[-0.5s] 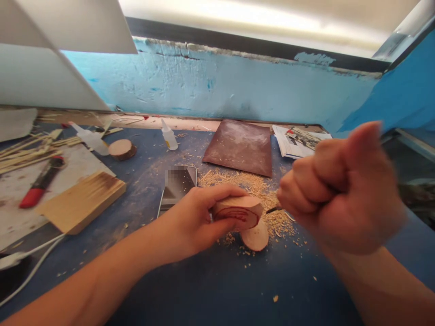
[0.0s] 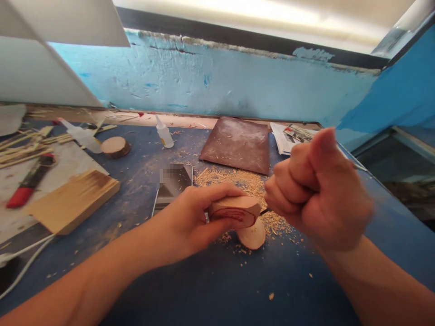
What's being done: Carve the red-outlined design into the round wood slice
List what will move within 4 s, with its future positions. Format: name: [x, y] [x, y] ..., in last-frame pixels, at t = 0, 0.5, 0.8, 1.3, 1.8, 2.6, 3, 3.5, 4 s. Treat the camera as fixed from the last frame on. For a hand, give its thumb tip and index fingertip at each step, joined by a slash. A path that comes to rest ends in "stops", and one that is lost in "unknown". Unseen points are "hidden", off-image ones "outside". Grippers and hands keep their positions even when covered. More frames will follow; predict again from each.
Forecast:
thin metal carving tool: [266, 210] [260, 214] [270, 210] [259, 207] [268, 208] [263, 211] [259, 216] [260, 210] [254, 214]
left hand: [244, 225]/[248, 207] [241, 223]/[246, 203] [242, 222]/[246, 203] [238, 219]/[240, 195] [240, 218]/[241, 201] [243, 220]/[245, 204] [242, 216]/[234, 176] [242, 208]/[235, 179] [236, 246]/[238, 190]
right hand: [336, 101]/[335, 191] [303, 124]/[313, 207] [316, 119]/[323, 201] [302, 133]/[305, 200] unknown

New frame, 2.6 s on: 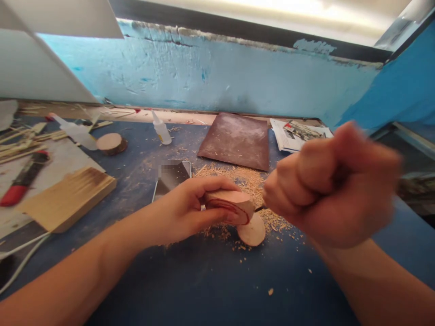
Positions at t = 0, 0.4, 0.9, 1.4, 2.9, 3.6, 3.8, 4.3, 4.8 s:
thin metal carving tool: [262, 207] [258, 213] [259, 207] [253, 211] [245, 215] hidden hidden hidden [242, 212]
left hand: [242, 218]/[244, 201] [241, 213]/[233, 173] [241, 205]/[234, 176] [235, 244]/[237, 187] [232, 239]/[238, 189] [232, 238]/[242, 201] [230, 237]/[245, 195] [231, 237]/[246, 196] [232, 239]/[245, 189]
right hand: [300, 124]/[327, 189] [297, 121]/[308, 192] [305, 116]/[301, 182] [267, 138]/[279, 188] [266, 141]/[281, 191] [231, 148]/[254, 190] [228, 169]/[247, 202] [235, 165]/[248, 200] [262, 158]/[279, 204]

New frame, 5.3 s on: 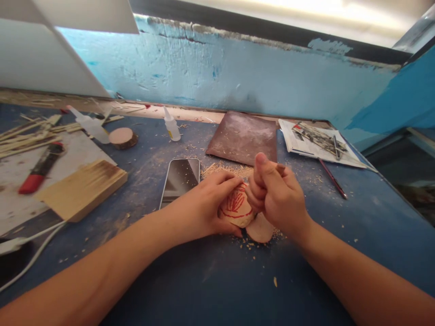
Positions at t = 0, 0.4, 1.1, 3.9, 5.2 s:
left hand: [240, 237]/[249, 186] [252, 238]/[241, 185] [249, 207]/[249, 190] [252, 227]/[249, 206] [251, 230]/[252, 192]
right hand: [252, 153]/[266, 192] [282, 143]/[296, 184] [250, 177]/[254, 187] [230, 179]/[257, 211] [317, 209]/[313, 225]

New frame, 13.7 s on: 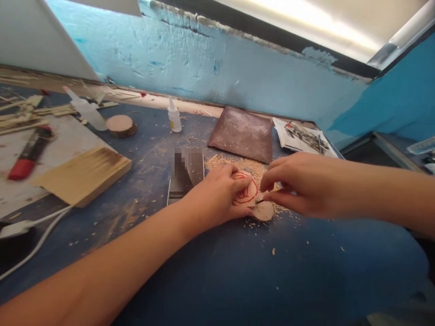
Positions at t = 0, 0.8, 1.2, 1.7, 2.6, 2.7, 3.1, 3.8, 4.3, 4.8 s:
thin metal carving tool: hidden hidden [265, 189] [265, 193] hidden hidden hidden hidden hidden [284, 188]
left hand: [251, 214]/[248, 190] [247, 213]/[249, 189] [245, 212]/[253, 188] [245, 214]/[251, 186] [245, 214]/[250, 188] [245, 213]/[250, 187] [246, 214]/[248, 195] [247, 212]/[247, 170] [241, 211]/[250, 171] [246, 207]/[262, 160]

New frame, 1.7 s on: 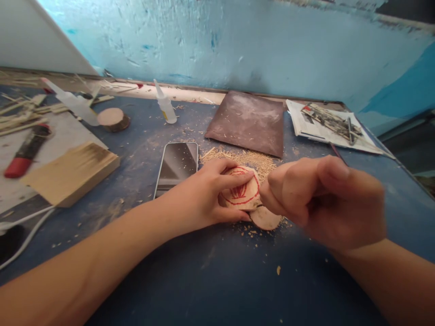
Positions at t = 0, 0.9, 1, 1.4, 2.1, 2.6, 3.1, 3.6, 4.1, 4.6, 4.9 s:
thin metal carving tool: [260, 206] hidden hidden hidden hidden hidden [288, 202] hidden hidden hidden hidden
left hand: [246, 219]/[254, 185] [246, 218]/[253, 187] [246, 218]/[253, 187] [247, 219]/[251, 196] [248, 217]/[249, 166] [240, 216]/[252, 167] [247, 211]/[264, 154] [252, 208]/[267, 166] [257, 208]/[274, 169] [255, 206]/[272, 170] [255, 207]/[270, 169]
right hand: [296, 148]/[312, 240] [295, 152]/[312, 235] [296, 157]/[314, 241] [264, 151]/[274, 211] [328, 118]/[320, 210] [297, 130]/[303, 200] unknown

